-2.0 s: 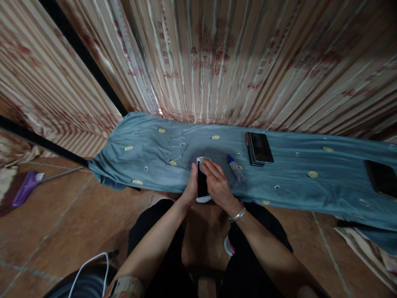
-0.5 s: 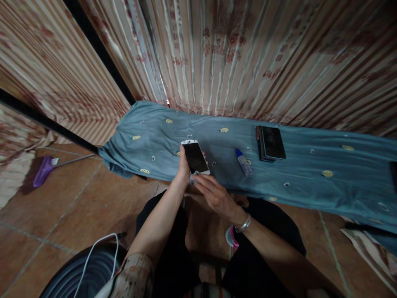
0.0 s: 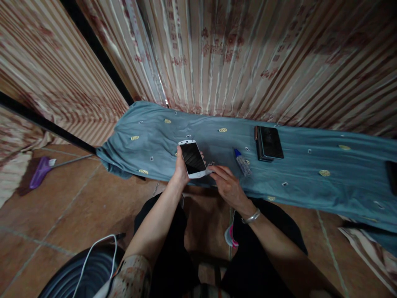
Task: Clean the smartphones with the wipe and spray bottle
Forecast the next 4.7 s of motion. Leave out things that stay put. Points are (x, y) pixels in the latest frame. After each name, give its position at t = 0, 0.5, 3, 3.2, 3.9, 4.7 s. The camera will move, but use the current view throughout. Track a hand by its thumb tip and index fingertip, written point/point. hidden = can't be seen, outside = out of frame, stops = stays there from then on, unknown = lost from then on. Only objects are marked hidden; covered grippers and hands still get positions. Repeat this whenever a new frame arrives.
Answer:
white smartphone: (192, 159) (201, 162) (210, 165) (210, 163) (195, 152) (204, 150)
small grey-white wipe: (209, 171) (200, 170) (220, 154) (217, 155) (212, 171) (216, 166)
left hand: (178, 146)/(200, 147) (186, 150)/(210, 156) (200, 147)/(214, 148) (200, 145)/(216, 146) (183, 139)/(202, 139) (189, 141)/(208, 138)
right hand: (215, 178)/(204, 174) (208, 185)/(195, 173) (223, 155)/(215, 141) (220, 153)/(213, 140) (214, 168)/(206, 159) (219, 170)/(210, 160)

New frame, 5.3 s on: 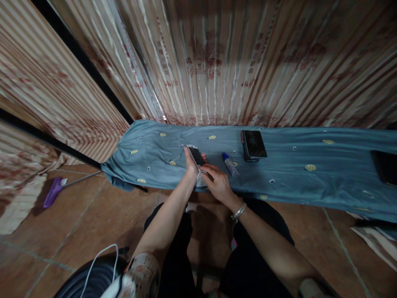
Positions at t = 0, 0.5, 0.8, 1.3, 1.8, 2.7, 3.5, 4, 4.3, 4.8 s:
white smartphone: (197, 158) (207, 167) (210, 174) (208, 172) (203, 169) (194, 164) (204, 167) (209, 178) (209, 177) (207, 173)
small grey-white wipe: (200, 176) (207, 169) (208, 162) (211, 166) (208, 169) (203, 177) (203, 177) (206, 168) (207, 166) (211, 166)
left hand: (184, 149)/(199, 151) (200, 154)/(214, 156) (204, 159)/(213, 153) (199, 157)/(216, 157) (193, 155)/(209, 157) (184, 150)/(197, 153) (193, 157)/(210, 162) (203, 160)/(213, 159) (203, 160)/(211, 156) (199, 157)/(212, 157)
right hand: (202, 173)/(197, 169) (207, 166)/(203, 160) (211, 163)/(205, 155) (214, 163)/(208, 155) (211, 168)/(203, 160) (207, 180)/(197, 172) (207, 178)/(196, 168) (209, 169)/(201, 160) (211, 167)/(203, 158) (214, 165)/(208, 156)

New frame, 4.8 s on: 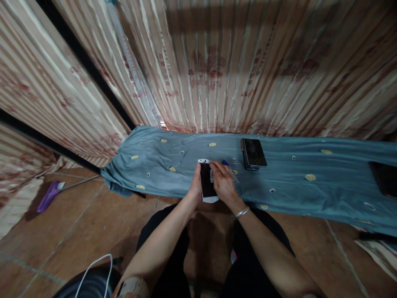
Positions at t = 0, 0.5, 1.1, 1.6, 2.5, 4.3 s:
white smartphone: (207, 180) (199, 174) (196, 169) (198, 170) (201, 170) (214, 188)
small grey-white wipe: (212, 174) (209, 181) (207, 190) (201, 193) (200, 194) (215, 171)
left hand: (199, 164)/(213, 164) (189, 158)/(204, 161) (185, 154)/(199, 156) (186, 155)/(201, 156) (187, 160)/(206, 161) (211, 169)/(218, 168)
right hand: (215, 172)/(208, 163) (213, 185)/(204, 174) (211, 191)/(202, 179) (206, 195)/(195, 184) (205, 193)/(194, 182) (221, 171)/(213, 162)

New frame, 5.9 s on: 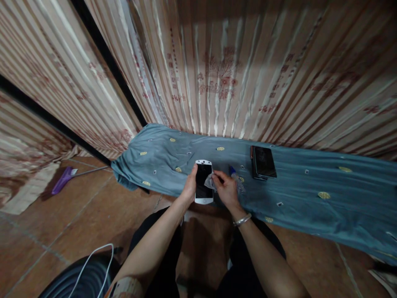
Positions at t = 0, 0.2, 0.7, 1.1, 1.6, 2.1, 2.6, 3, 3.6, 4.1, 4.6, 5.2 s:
white smartphone: (204, 181) (201, 178) (198, 171) (203, 173) (206, 172) (209, 179) (213, 187) (211, 187) (213, 187) (213, 188) (207, 180) (201, 171)
small grey-white wipe: (210, 181) (208, 185) (211, 193) (203, 190) (204, 190) (211, 174) (216, 170) (214, 173) (219, 174) (221, 178) (218, 180) (212, 190)
left hand: (196, 165)/(207, 167) (193, 162)/(207, 165) (184, 158)/(202, 157) (193, 162)/(208, 161) (200, 161)/(208, 165) unknown
right hand: (213, 175)/(210, 173) (212, 179)/(209, 177) (215, 190)/(209, 182) (209, 196)/(200, 185) (210, 195)/(199, 184) (216, 185)/(208, 174) (220, 178)/(214, 167) (218, 181)/(211, 171) (224, 175)/(217, 168) (226, 175)/(219, 170) (220, 175)/(215, 173) (211, 183)/(207, 181)

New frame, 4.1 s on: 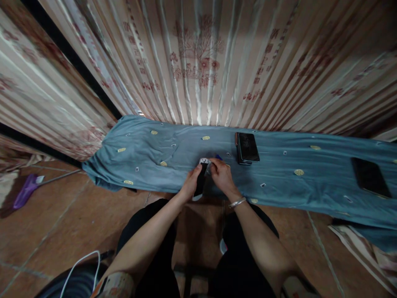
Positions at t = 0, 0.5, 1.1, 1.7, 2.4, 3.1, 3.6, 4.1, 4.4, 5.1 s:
white smartphone: (200, 179) (194, 172) (187, 164) (186, 162) (185, 163) (188, 164) (195, 170) (197, 170) (202, 176) (208, 181)
small grey-white wipe: (208, 168) (204, 171) (199, 181) (197, 178) (195, 180) (194, 182) (198, 175) (198, 174) (202, 168) (210, 157)
right hand: (212, 165)/(205, 161) (206, 166)/(202, 164) (198, 174)/(193, 173) (198, 176)/(199, 166) (197, 179)/(194, 171) (195, 180)/(191, 173) (198, 174)/(194, 168) (198, 174)/(194, 167) (201, 169)/(198, 161) (215, 153)/(213, 147)

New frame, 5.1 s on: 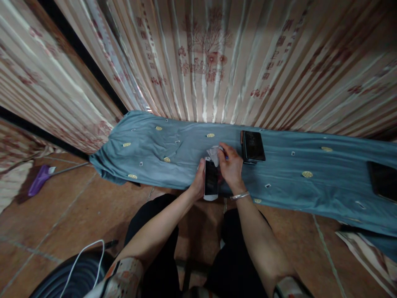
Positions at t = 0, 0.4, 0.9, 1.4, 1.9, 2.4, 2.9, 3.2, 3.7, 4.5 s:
white smartphone: (211, 178) (208, 175) (206, 175) (207, 179) (204, 176) (200, 168) (195, 166) (193, 165) (187, 161) (186, 159)
small grey-white wipe: (214, 154) (213, 166) (211, 165) (205, 166) (200, 169) (196, 179) (202, 176) (208, 177) (199, 176) (196, 174)
left hand: (203, 159)/(219, 161) (197, 156)/(215, 157) (198, 159)/(214, 160) (200, 158)/(214, 160) (195, 156)/(209, 160) (188, 153)/(208, 156) (184, 151)/(200, 153) (180, 150)/(196, 149) (171, 149)/(187, 148) (173, 149)/(187, 146)
right hand: (219, 151)/(217, 145) (216, 160)/(215, 157) (215, 164)/(208, 159) (209, 167)/(204, 161) (205, 174)/(195, 167) (199, 184)/(191, 177) (204, 179)/(198, 174) (206, 174)/(205, 170) (202, 177)/(197, 172) (201, 177)/(194, 172)

